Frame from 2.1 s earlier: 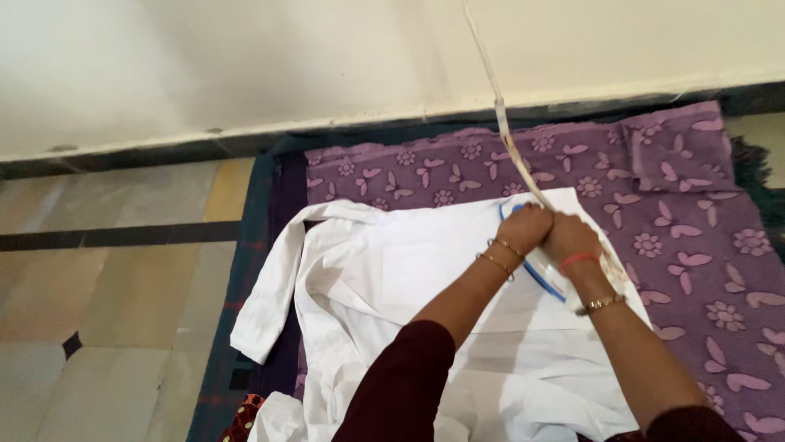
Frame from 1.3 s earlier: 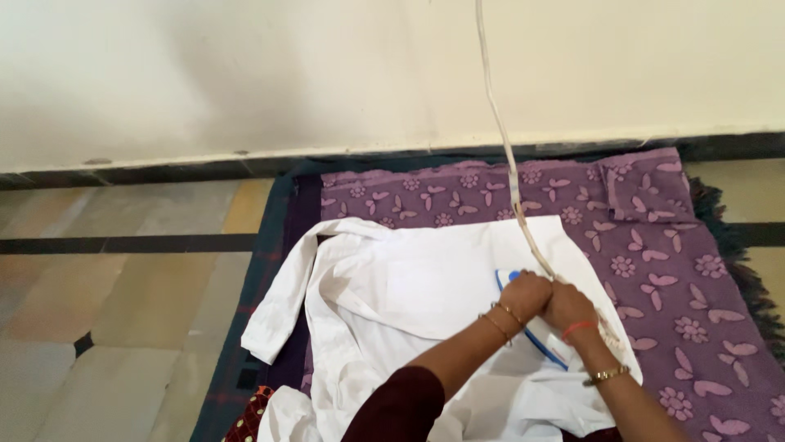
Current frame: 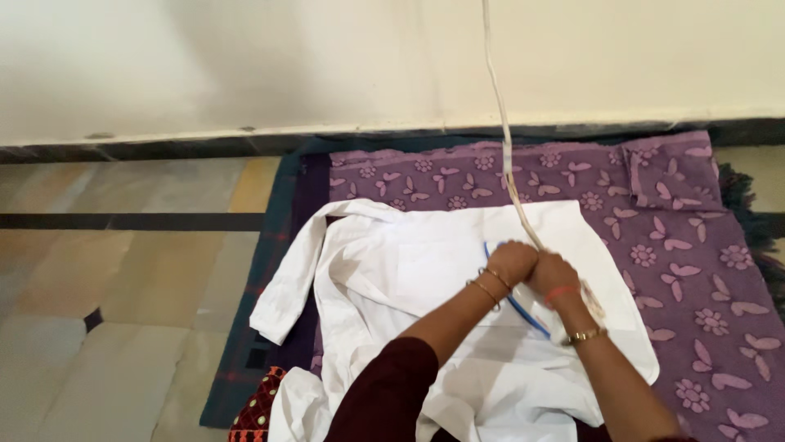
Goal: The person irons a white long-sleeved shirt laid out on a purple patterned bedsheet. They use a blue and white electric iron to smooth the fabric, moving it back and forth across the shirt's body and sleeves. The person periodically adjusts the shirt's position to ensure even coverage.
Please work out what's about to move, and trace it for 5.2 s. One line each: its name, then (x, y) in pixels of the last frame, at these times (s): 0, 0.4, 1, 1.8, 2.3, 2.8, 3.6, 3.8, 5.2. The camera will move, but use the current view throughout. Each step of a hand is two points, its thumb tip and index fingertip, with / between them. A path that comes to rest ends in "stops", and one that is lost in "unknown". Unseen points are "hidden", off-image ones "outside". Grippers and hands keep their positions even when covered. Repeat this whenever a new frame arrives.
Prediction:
blue and white electric iron: (537, 285) (539, 301) (517, 232) (526, 304) (506, 239) (508, 270) (494, 254) (485, 234) (456, 244)
left hand: (525, 260)/(524, 262) (524, 278)/(523, 277) (505, 209)/(506, 209) (510, 280)/(508, 276) (491, 217)/(492, 215) (494, 250)/(493, 247) (479, 231)/(479, 230) (470, 213)/(469, 211) (483, 233)/(448, 213)
right hand: (520, 272)/(533, 266) (519, 288)/(533, 284) (506, 218)/(517, 214) (509, 289)/(520, 288) (494, 223)/(502, 221) (493, 257)/(503, 255) (482, 238)/(489, 237) (473, 222)/(482, 221) (471, 224)/(457, 220)

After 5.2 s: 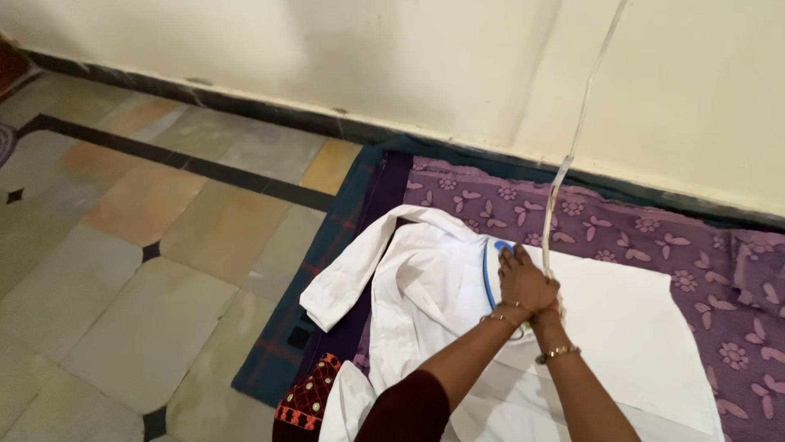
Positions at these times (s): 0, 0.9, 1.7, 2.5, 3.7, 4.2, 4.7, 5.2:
blue and white electric iron: (518, 285) (505, 320) (503, 299) (503, 297) (493, 318) (502, 279) (489, 305) (484, 323)
left hand: (554, 284)/(519, 251) (543, 322)/(499, 279) (540, 299)/(496, 259) (538, 297)/(498, 258) (528, 323)/(493, 278) (534, 281)/(506, 239) (520, 308)/(495, 262) (516, 328)/(489, 280)
right hand: (537, 269)/(521, 259) (532, 303)/(504, 286) (531, 281)/(502, 267) (534, 287)/(511, 270) (525, 300)/(496, 283) (535, 263)/(508, 245) (509, 280)/(494, 266) (509, 304)/(492, 283)

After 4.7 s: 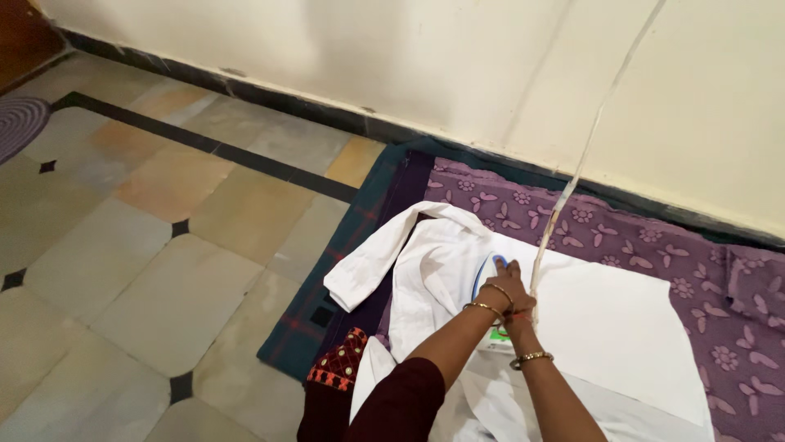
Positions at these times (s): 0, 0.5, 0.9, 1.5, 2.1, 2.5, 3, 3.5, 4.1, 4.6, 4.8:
blue and white electric iron: (503, 301) (498, 316) (507, 280) (513, 318) (526, 309) (531, 288) (534, 348) (547, 304) (549, 320) (558, 351) (563, 329)
left hand: (533, 303)/(511, 261) (529, 322)/(505, 276) (537, 281)/(516, 242) (540, 322)/(522, 290) (554, 307)/(534, 275) (560, 285)/(546, 282) (566, 348)/(547, 327) (579, 305)/(563, 297) (581, 322)/(562, 313) (592, 358)/(573, 347) (598, 334)/(580, 325)
right hand: (523, 279)/(509, 266) (521, 301)/(506, 280) (532, 262)/(514, 246) (510, 302)/(515, 276) (552, 294)/(532, 275) (556, 274)/(540, 258) (558, 330)/(539, 305) (577, 294)/(555, 276) (579, 304)/(558, 286) (588, 343)/(565, 326) (595, 322)/(574, 304)

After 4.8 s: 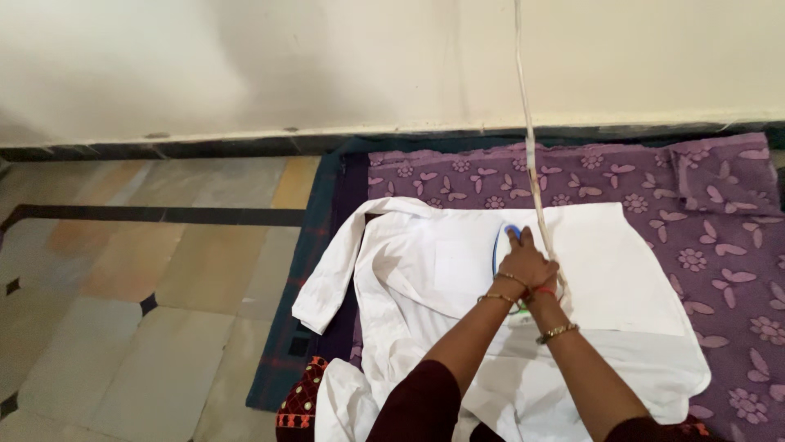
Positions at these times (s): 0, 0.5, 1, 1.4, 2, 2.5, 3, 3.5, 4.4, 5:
blue and white electric iron: (526, 270) (530, 240) (556, 302) (553, 261) (561, 249) (578, 291) (576, 235) (599, 289) (600, 237) (633, 302)
left hand: (555, 265)/(540, 261) (560, 232)/(545, 233) (590, 300)/(572, 294) (586, 255)/(569, 254) (592, 240)/(576, 242) (619, 286)/(598, 282) (614, 221)/(596, 218) (644, 277)/(610, 262) (645, 225)/(627, 221) (685, 297)/(659, 289)
right hand: (553, 253)/(531, 242) (557, 223)/(533, 214) (568, 284)/(548, 268) (578, 245)/(556, 234) (576, 230)/(560, 220) (572, 286)/(572, 266) (599, 218)/(581, 209) (622, 272)/(609, 248) (627, 218)/(608, 207) (629, 292)/(628, 270)

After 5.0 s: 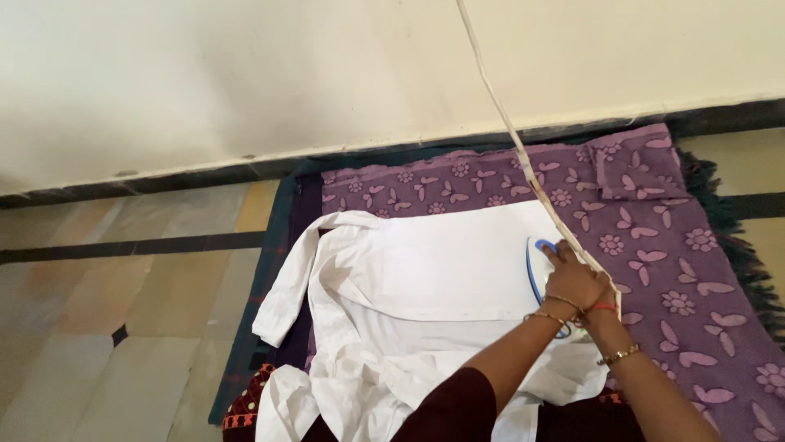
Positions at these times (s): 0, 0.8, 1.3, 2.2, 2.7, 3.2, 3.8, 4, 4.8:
blue and white electric iron: (565, 287) (551, 219) (575, 284) (557, 229) (580, 285) (583, 295) (461, 266) (437, 267) (420, 271)
white long-sleeved shirt: (435, 319) (435, 319) (435, 319) (435, 319) (435, 319) (435, 319) (424, 293) (421, 289) (425, 281)
left hand: (605, 277)/(587, 273) (587, 196)/(550, 179) (619, 265)/(566, 237) (594, 208)/(574, 204) (625, 280)/(614, 267) (473, 278)/(471, 254) (326, 287)/(307, 259) (313, 299)/(328, 280) (297, 304)/(300, 304)
right hand: (562, 279)/(560, 258) (559, 210)/(562, 189) (578, 275)/(570, 251) (564, 227)/(561, 205) (589, 275)/(584, 252) (575, 287)/(588, 277) (452, 259)/(462, 249) (429, 263)/(437, 252) (417, 268)/(417, 260)

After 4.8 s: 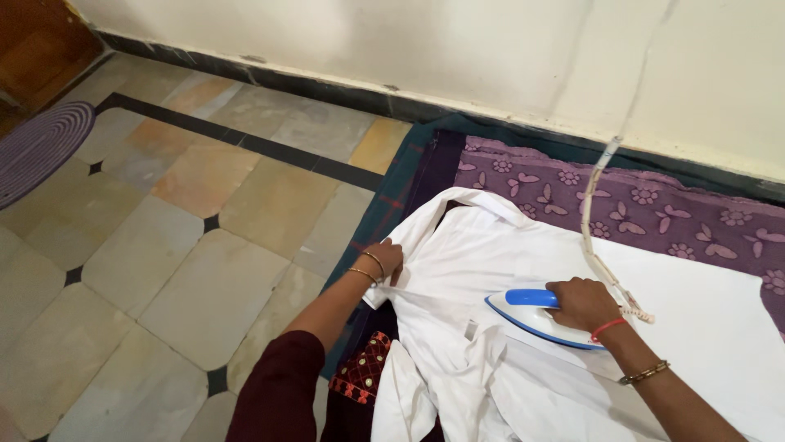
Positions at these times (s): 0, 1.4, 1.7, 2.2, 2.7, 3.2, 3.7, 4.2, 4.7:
blue and white electric iron: (549, 313) (482, 279) (521, 316) (499, 296) (513, 301) (490, 263) (514, 299) (495, 275) (516, 309)
white long-sleeved shirt: (558, 331) (551, 323) (545, 336) (538, 327) (545, 330) (547, 324) (552, 337) stops
left hand: (389, 279)/(390, 279) (423, 252)/(415, 243) (431, 261)/(416, 255) (404, 246)/(395, 239) (439, 234)/(433, 233) (435, 225)/(431, 219) (518, 269)/(511, 273) (504, 245)/(501, 253) (526, 282)/(520, 283)
right hand: (548, 309)/(549, 298) (475, 275)/(487, 269) (516, 308)/(521, 305) (501, 289)/(505, 284) (516, 292)/(518, 286) (489, 258)/(498, 251) (512, 285)/(516, 270) (486, 266)/(499, 256) (509, 299)/(520, 288)

